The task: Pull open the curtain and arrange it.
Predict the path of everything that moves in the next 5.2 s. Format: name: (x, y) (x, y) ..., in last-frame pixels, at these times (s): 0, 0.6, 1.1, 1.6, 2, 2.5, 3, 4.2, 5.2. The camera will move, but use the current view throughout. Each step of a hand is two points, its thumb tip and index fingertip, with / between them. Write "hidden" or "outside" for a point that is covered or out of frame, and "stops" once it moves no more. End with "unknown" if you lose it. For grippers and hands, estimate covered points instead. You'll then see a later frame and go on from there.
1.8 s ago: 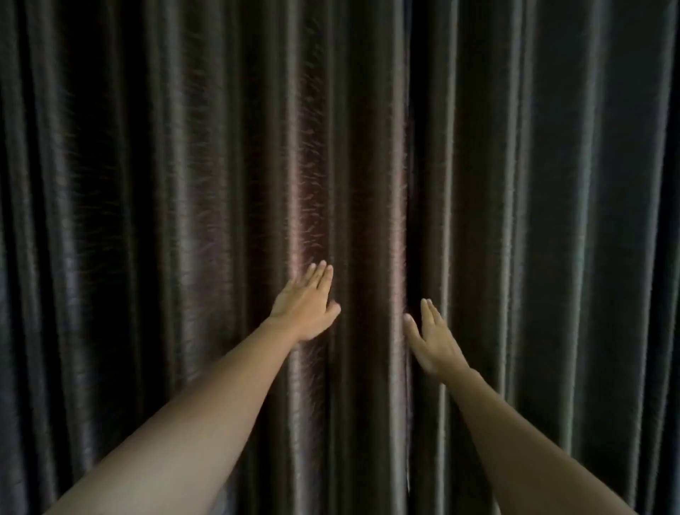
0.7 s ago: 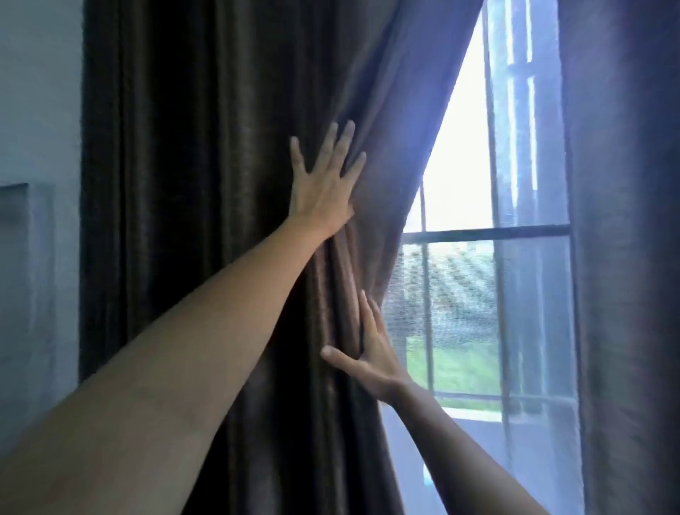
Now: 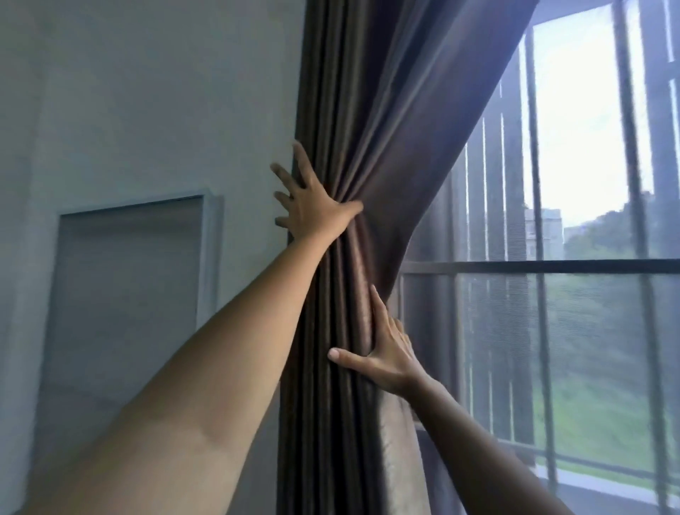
brown curtain panel: (348, 250) (272, 250) (262, 249) (346, 283) (434, 300) (434, 300) hidden hidden hidden
left hand: (359, 206)/(294, 146) (263, 203)/(249, 214) (259, 211)/(239, 207) (358, 248)/(359, 184) (596, 265)/(611, 177) outside outside unknown
right hand: (327, 353)/(372, 281) (223, 343)/(274, 278) (217, 354)/(265, 287) (358, 359)/(378, 330) outside outside outside unknown

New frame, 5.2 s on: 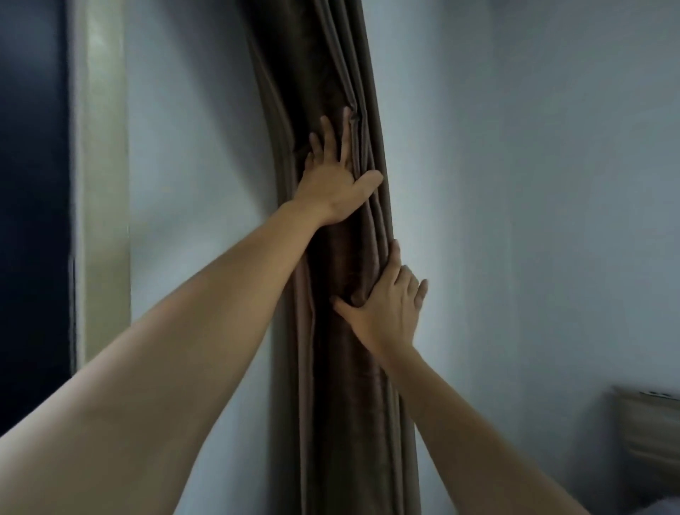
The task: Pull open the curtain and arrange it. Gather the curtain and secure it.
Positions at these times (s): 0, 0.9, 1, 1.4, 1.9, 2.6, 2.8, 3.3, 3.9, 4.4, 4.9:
brown curtain panel: (345, 260) (288, 314) (253, 389) hidden hidden outside outside outside outside outside outside
left hand: (376, 174)/(345, 111) (184, 256)/(176, 189) (132, 302)/(125, 228) unknown
right hand: (335, 293)/(400, 239) (254, 409)/(266, 300) (235, 432)/(256, 313) outside/(197, 386) outside/(229, 408) outside outside outside outside outside outside

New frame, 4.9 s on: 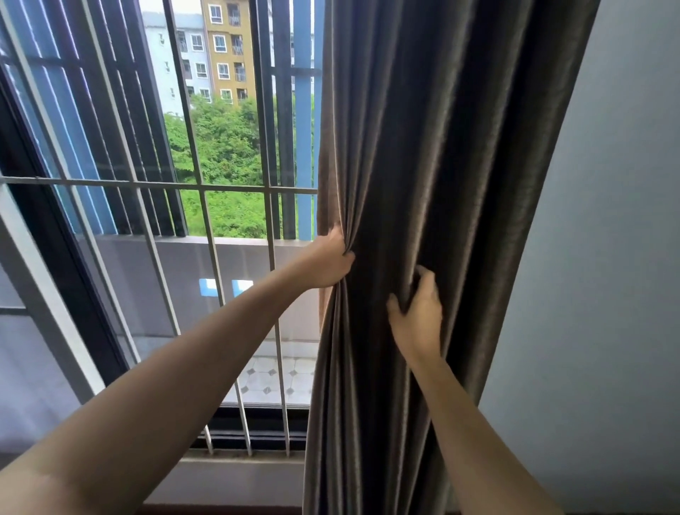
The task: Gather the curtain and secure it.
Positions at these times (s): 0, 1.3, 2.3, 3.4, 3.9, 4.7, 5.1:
brown curtain panel: (420, 260) (420, 257) (405, 255) (398, 227) (386, 224) (399, 222) (392, 224)
left hand: (350, 251)/(343, 229) (376, 254)/(372, 243) (390, 265)/(390, 263) (379, 285)/(396, 277) (366, 280)/(371, 274) (377, 249)/(366, 249) (375, 252)/(377, 247)
right hand: (388, 298)/(409, 268) (385, 319)/(391, 282) (415, 320)/(409, 275) (425, 223)/(396, 235) (420, 213)/(392, 224) (429, 253)/(406, 249) (388, 275)/(374, 264)

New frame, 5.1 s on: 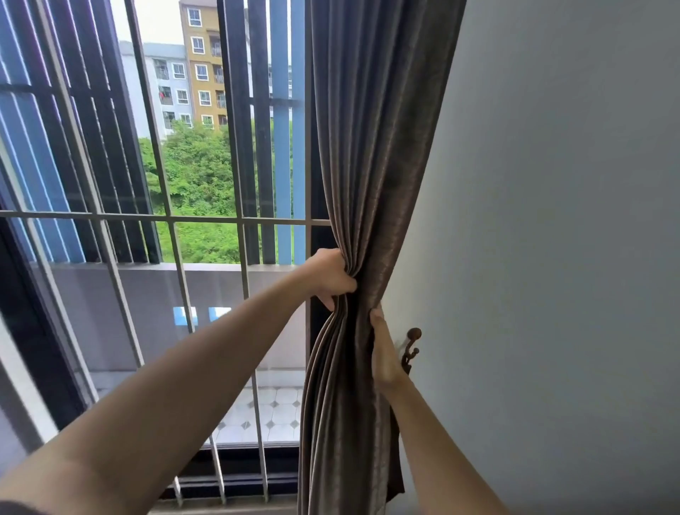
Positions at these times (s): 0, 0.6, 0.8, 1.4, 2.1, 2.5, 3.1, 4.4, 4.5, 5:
brown curtain panel: (367, 255) (390, 261) (392, 262) (428, 283) (475, 292) (439, 294) (377, 304) (373, 313) (374, 314) (372, 305)
brown fabric tieback strap: (396, 451) (396, 451) (396, 451) (398, 428) (399, 417) (312, 369) (291, 433) (387, 390) (384, 384) (415, 378)
left hand: (350, 284)/(352, 278) (380, 294)/(385, 285) (378, 293)/(383, 286) (376, 327)/(383, 322) (407, 377)/(404, 381) (338, 359)/(320, 363) (341, 377)/(319, 383) (390, 381)/(372, 379) (388, 375)/(350, 373) (415, 354)/(361, 355)
right hand: (363, 308)/(350, 296) (338, 330)/(365, 302) (328, 320)/(364, 296) (398, 345)/(416, 316) (446, 340)/(454, 324) (412, 339)/(418, 324) (350, 335)/(376, 303) (347, 278)/(372, 263) (350, 278)/(375, 263) (349, 272)/(376, 259)

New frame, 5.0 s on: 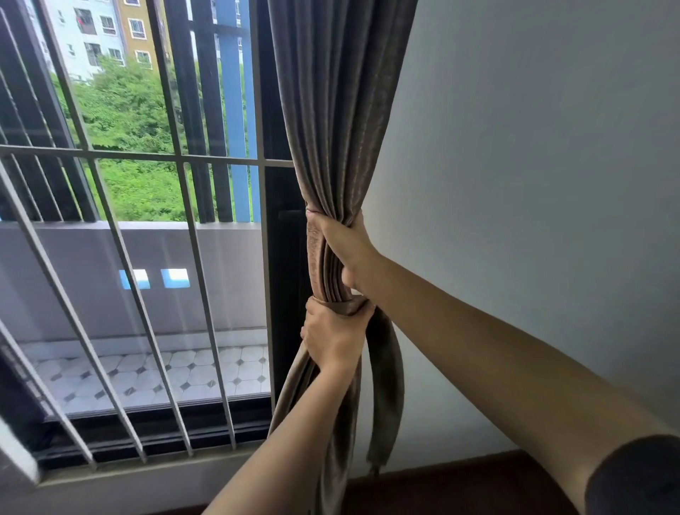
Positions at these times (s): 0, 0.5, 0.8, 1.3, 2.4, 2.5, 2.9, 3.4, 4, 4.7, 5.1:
brown curtain panel: (331, 250) (326, 246) (338, 249) (339, 247) (349, 245) (353, 243) (364, 242) (373, 236) (376, 236) (373, 231) (365, 233)
brown fabric tieback strap: (374, 316) (360, 314) (365, 314) (369, 307) (347, 326) (349, 324) (349, 323) (347, 319) (344, 316) (340, 313) (332, 313)
left hand: (375, 297)/(322, 302) (343, 294)/(325, 309) (355, 304)/(337, 313) (359, 305)/(336, 311) (340, 314)/(347, 293) (342, 313)/(348, 290) (325, 310)/(337, 302) (335, 281)/(344, 278) (339, 277)/(341, 282) (334, 265)/(325, 260) (306, 283)/(290, 284)
right hand: (306, 213)/(336, 201) (342, 278)/(345, 221) (376, 313)/(372, 305) (364, 285)/(362, 279) (331, 334)/(330, 306) (330, 331)/(331, 313) (335, 313)/(337, 297) (344, 313)/(346, 297) (348, 313)/(349, 293) (345, 315)/(348, 295) (338, 319)/(340, 297)

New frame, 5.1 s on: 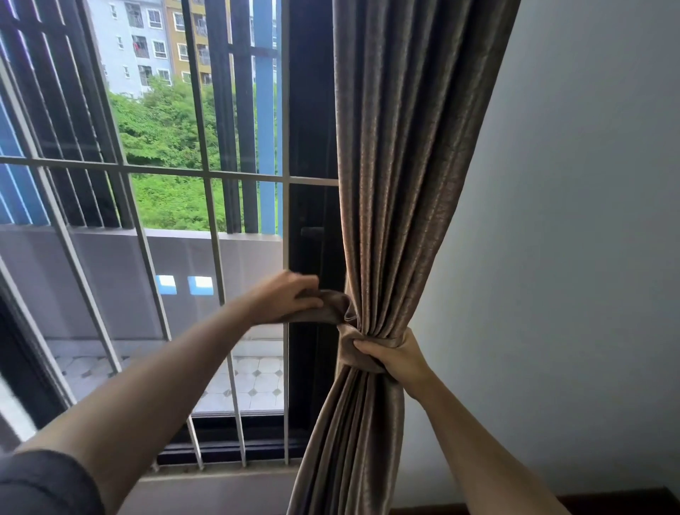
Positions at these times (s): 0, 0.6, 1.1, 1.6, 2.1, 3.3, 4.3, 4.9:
brown curtain panel: (389, 255) (381, 259) (384, 262) (371, 275) (370, 266) (360, 273) (362, 267) (366, 274)
brown fabric tieback strap: (351, 338) (349, 358) (354, 356) (359, 359) (347, 336) (368, 333) (365, 317) (364, 321)
left hand: (325, 305)/(309, 304) (312, 359)/(319, 342) (336, 340)/(349, 320) (341, 341)/(339, 338) (302, 316)/(290, 326) (387, 337)/(348, 297) (385, 312)/(340, 289) (391, 319)/(344, 290)
right hand: (356, 345)/(360, 322) (352, 366)/(359, 335) (358, 357)/(378, 312) (337, 323)/(397, 260) (342, 280)/(395, 258) (390, 346)/(377, 340) (397, 322)/(406, 325) (391, 329)/(388, 328)

